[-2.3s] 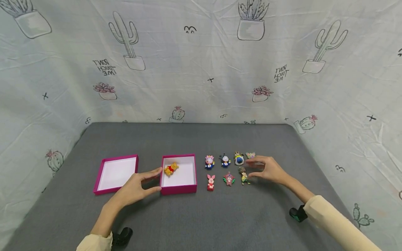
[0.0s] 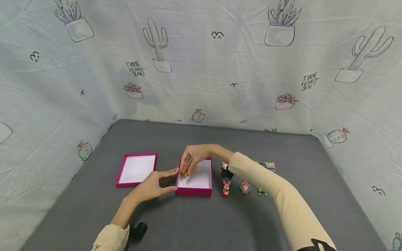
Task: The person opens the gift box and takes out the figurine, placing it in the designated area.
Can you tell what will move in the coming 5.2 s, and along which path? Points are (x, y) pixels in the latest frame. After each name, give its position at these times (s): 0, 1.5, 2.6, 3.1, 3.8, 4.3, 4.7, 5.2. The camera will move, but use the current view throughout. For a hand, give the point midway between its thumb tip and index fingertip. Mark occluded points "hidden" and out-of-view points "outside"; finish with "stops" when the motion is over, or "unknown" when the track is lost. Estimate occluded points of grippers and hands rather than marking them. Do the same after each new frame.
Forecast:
yellow Winnie the Pooh figurine: (187, 172) (196, 185) (196, 179) (196, 179) (195, 180) (193, 180) (192, 171) (203, 162)
right hand: (183, 174) (188, 177) (184, 176) (192, 175) (192, 181) (190, 182) (189, 173) (200, 164)

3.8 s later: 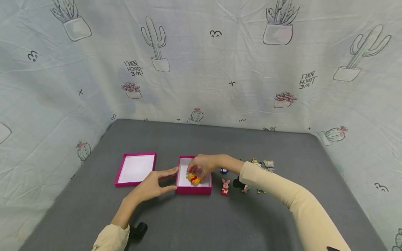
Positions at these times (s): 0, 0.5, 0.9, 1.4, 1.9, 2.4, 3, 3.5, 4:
yellow Winnie the Pooh figurine: (193, 179) (192, 179) (191, 170) (202, 161) (221, 158) (241, 168) (259, 173) (271, 178) (276, 182)
right hand: (191, 180) (189, 181) (188, 172) (199, 163) (219, 160) (240, 170) (258, 175) (271, 181) (276, 183)

